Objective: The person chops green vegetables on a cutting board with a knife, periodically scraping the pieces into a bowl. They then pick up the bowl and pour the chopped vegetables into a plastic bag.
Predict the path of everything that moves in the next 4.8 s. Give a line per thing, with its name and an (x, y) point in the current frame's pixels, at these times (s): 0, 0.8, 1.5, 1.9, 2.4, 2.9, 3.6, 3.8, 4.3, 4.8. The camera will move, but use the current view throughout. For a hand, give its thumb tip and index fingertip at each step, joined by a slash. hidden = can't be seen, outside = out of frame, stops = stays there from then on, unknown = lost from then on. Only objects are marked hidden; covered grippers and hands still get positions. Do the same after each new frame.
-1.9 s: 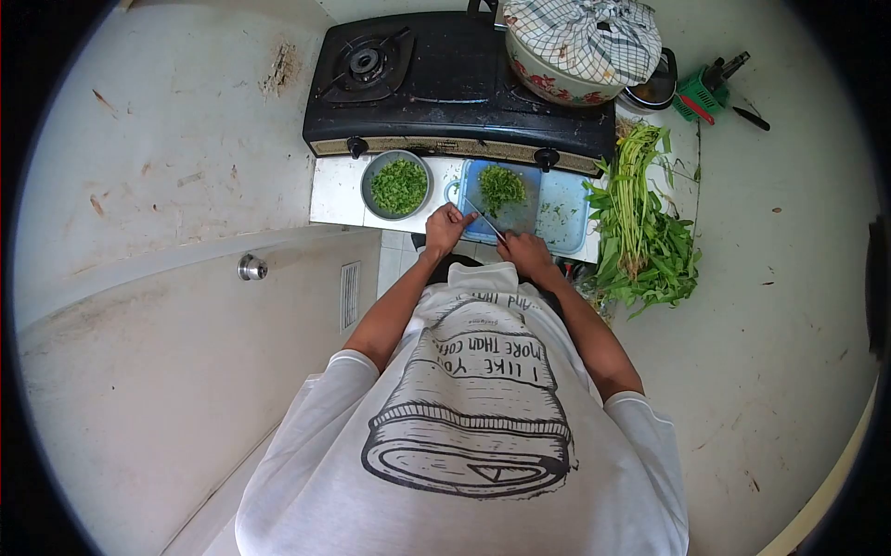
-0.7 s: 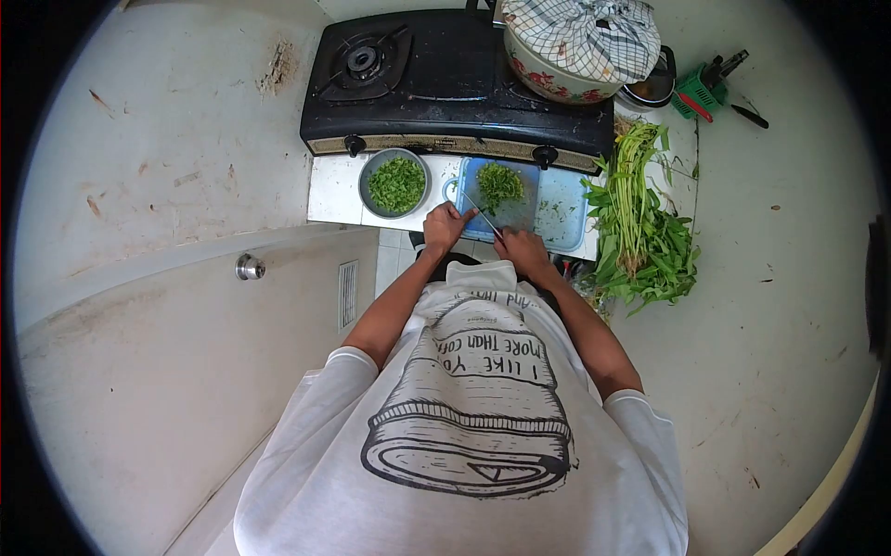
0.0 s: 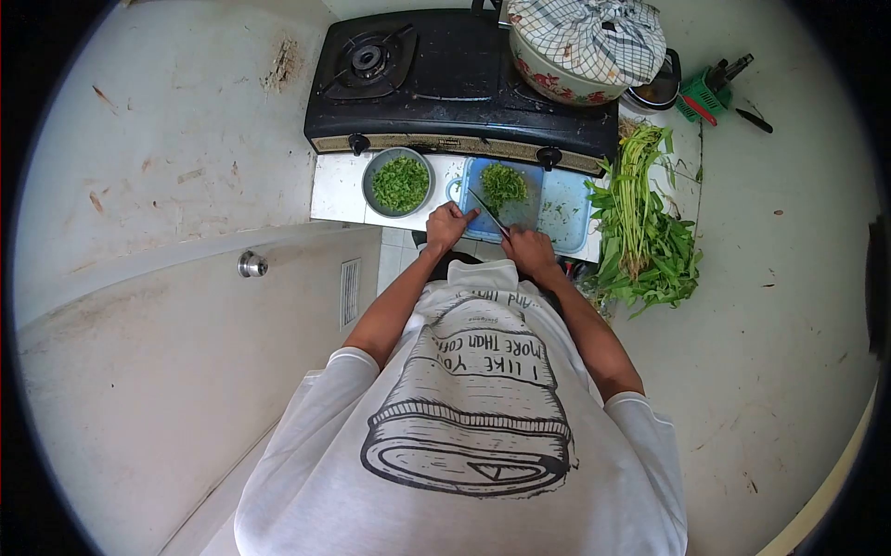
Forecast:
red-handled kitchen knife: (494, 217) (492, 217) (490, 222) (488, 221) (490, 215) (497, 207) (505, 216) (510, 211) (517, 232) (511, 202)
left hand: (478, 212)/(457, 223) (478, 212)/(457, 224) (478, 212)/(456, 224) (476, 212)/(456, 224) (466, 209)/(456, 223) (471, 215)/(474, 199) (481, 215)/(494, 189) (470, 210)/(479, 180) (453, 210)/(451, 188) (458, 218)/(457, 197)
right hand: (505, 242)/(516, 238) (502, 242)/(514, 239) (498, 243)/(509, 241) (498, 241)/(509, 238) (500, 236)/(513, 235) (506, 230)/(519, 229) (514, 237)/(524, 235) (521, 230)/(533, 230) (529, 241)/(548, 243) (520, 209)/(538, 209)

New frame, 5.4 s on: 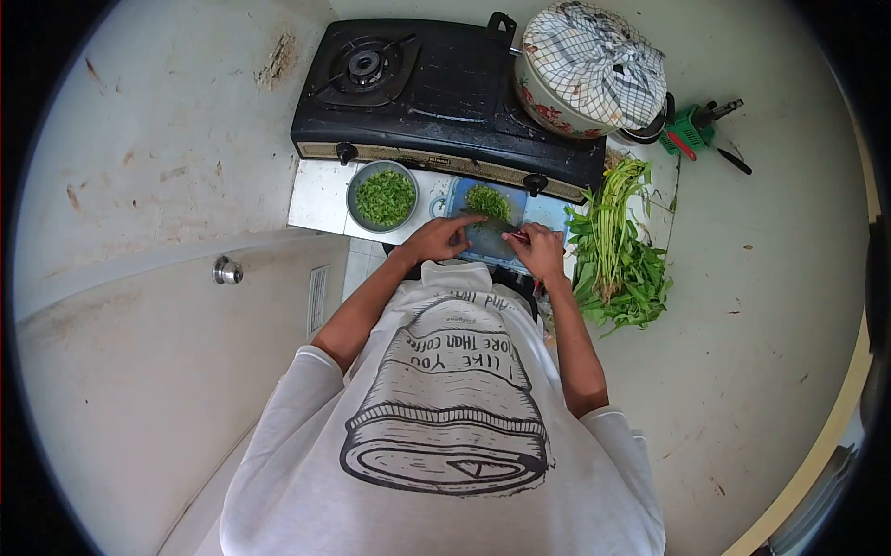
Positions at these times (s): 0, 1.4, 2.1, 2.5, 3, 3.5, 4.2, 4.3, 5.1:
red-handled kitchen knife: (501, 228) (557, 257) (566, 250) (563, 240) (567, 253) (492, 217) (394, 203) (398, 209) (383, 204)
blue plastic cutting board tray: (508, 227) (508, 227) (505, 226) (502, 227) (498, 258) (419, 236) (406, 248) stops
pile of chopped greens: (487, 203) (487, 203) (487, 203) (487, 203) (476, 244) (384, 226) (380, 223) (381, 224) (361, 224)
left hand: (466, 246)/(483, 215) (504, 237)/(513, 231) (451, 219)/(449, 195) (459, 216)/(440, 192) (427, 254)/(427, 248) (327, 242)/(342, 234) (320, 222)/(335, 222) stops
right hand: (505, 237)/(522, 240) (552, 274)/(556, 280) (561, 267)/(568, 263) (561, 265)/(567, 256) (569, 281)/(571, 276) (500, 245)/(504, 241) (403, 219)/(422, 221) (406, 218)/(427, 221) (395, 213)/(417, 219)

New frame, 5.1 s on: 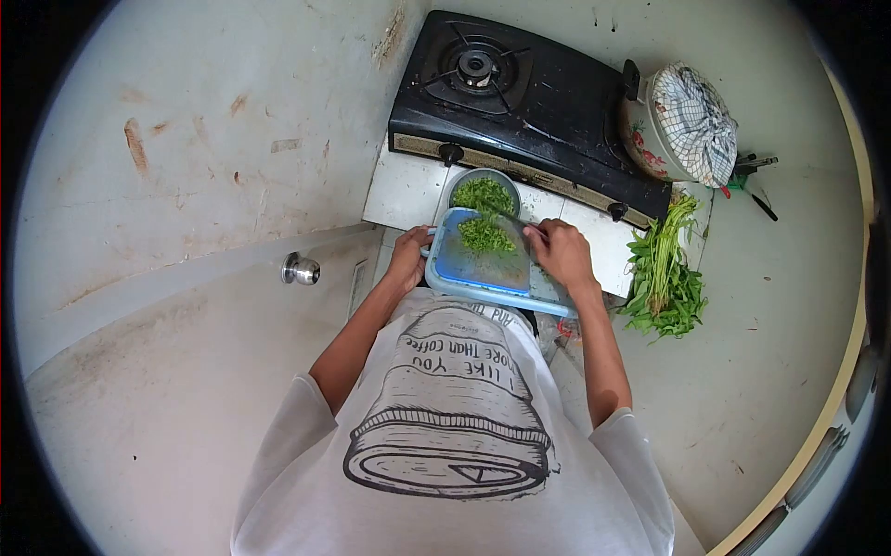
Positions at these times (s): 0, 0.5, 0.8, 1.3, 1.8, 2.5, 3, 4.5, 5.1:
red-handled kitchen knife: (514, 220) (501, 257) (507, 242) (508, 257) (517, 236) (488, 269) (502, 268) (509, 278) (513, 278)
right hand: (530, 231)/(544, 238) (524, 268)/(535, 263) (522, 255)/(535, 254) (528, 260)/(538, 265) (532, 247)/(548, 252) (512, 274)/(528, 269) (532, 274)/(543, 273) (535, 288)/(549, 283) (548, 287)/(550, 277)

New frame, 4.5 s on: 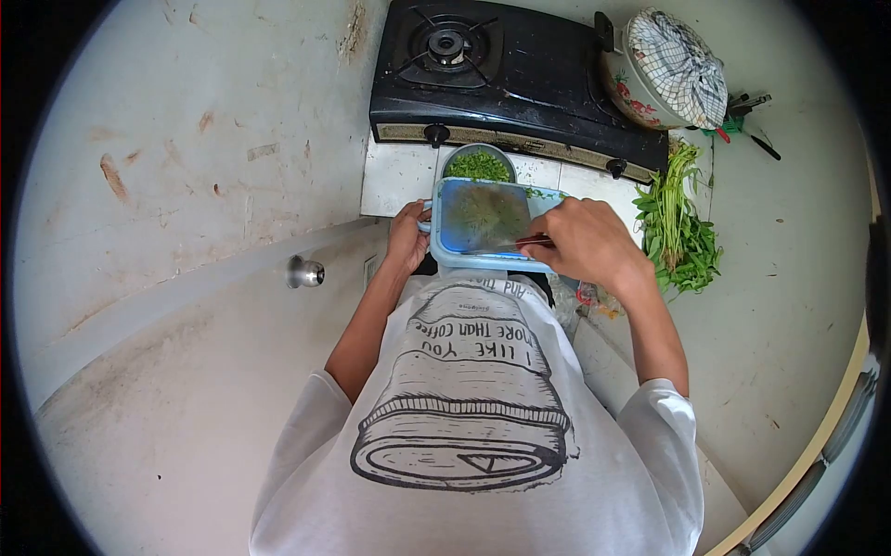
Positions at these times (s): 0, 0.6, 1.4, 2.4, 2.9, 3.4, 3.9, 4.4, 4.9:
red-handled kitchen knife: (507, 246) (511, 246) (577, 244) (518, 208) (488, 205) (507, 212) (523, 186) (509, 204) (485, 201)
right hand: (535, 253)/(550, 245) (549, 249)/(550, 239) (610, 244)/(609, 234) (557, 220)/(548, 207) (526, 208)/(514, 197) (539, 209)/(530, 200) (539, 199)/(537, 187) (534, 214)/(529, 203) (526, 182)/(511, 176)

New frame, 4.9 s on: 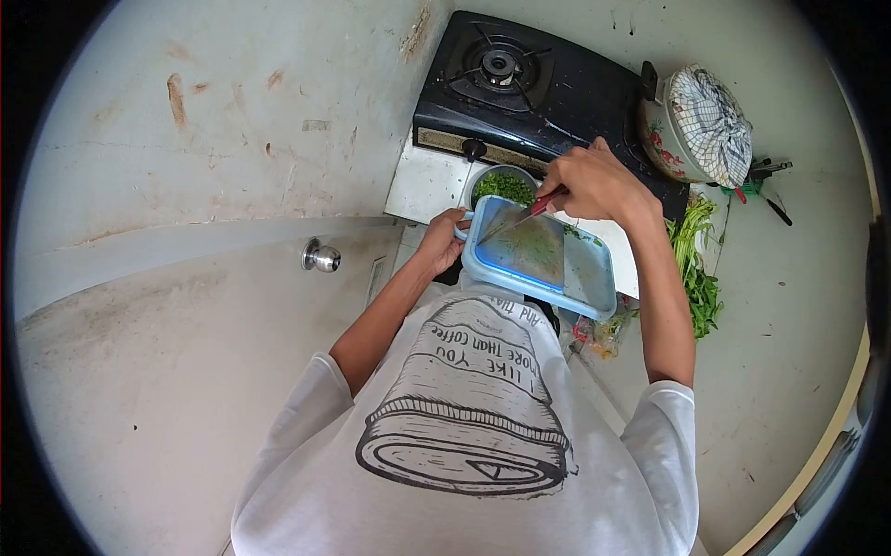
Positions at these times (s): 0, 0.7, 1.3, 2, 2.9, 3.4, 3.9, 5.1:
red-handled kitchen knife: (518, 220) (514, 188) (540, 176) (607, 221) (592, 198) (588, 205) (578, 198) (573, 196)
blue plastic cutting board tray: (539, 256) (540, 258) (531, 253) (494, 224) (494, 241) (487, 253) (490, 251) (491, 245)
left hand: (460, 210)/(471, 212) (457, 211)/(467, 214) (444, 214)/(455, 217) (401, 210)/(414, 207) (400, 225)/(412, 226) (396, 225)/(409, 228) (401, 229)/(413, 227) (402, 230)/(414, 228)
right hand: (559, 209)/(546, 201) (536, 184)/(532, 180) (567, 184)/(566, 175) (626, 225)/(619, 215) (614, 201)/(610, 195) (614, 198)/(611, 188) (606, 196)/(600, 188) (588, 205)/(585, 196)

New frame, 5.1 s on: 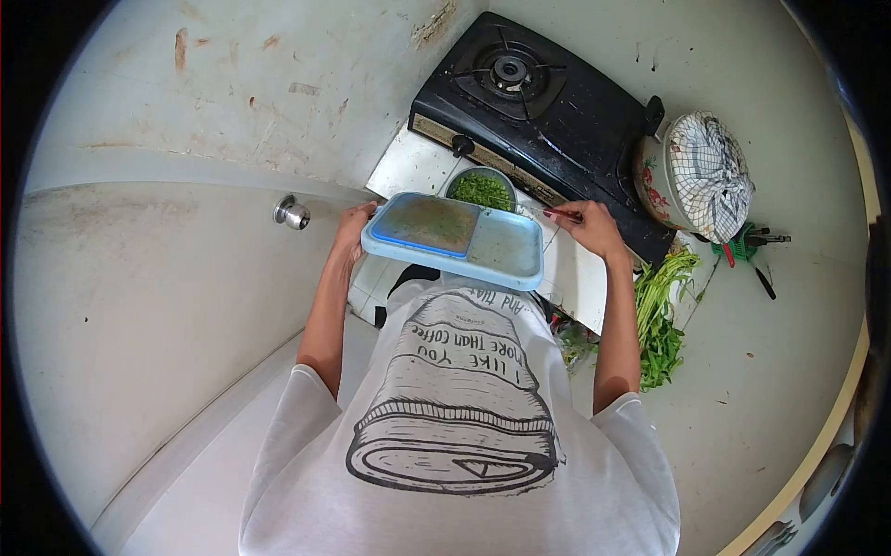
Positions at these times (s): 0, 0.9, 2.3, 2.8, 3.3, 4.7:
red-handled kitchen knife: (543, 210) (529, 217) (544, 226) (523, 218) (516, 230) (517, 215)
blue plastic cutting board tray: (454, 240) (454, 237) (485, 259) (486, 263) (481, 270) (500, 276)
left hand: (373, 206)/(385, 207) (371, 207)/(381, 207) (413, 205)/(426, 210) (417, 207)/(430, 212) (421, 206)/(432, 211) (446, 201)/(454, 212)
right hand: (555, 222)/(556, 213) (545, 228)/(548, 223) (562, 237)/(564, 233) (535, 232)/(539, 227) (533, 243)/(537, 239) (536, 224)/(537, 215)

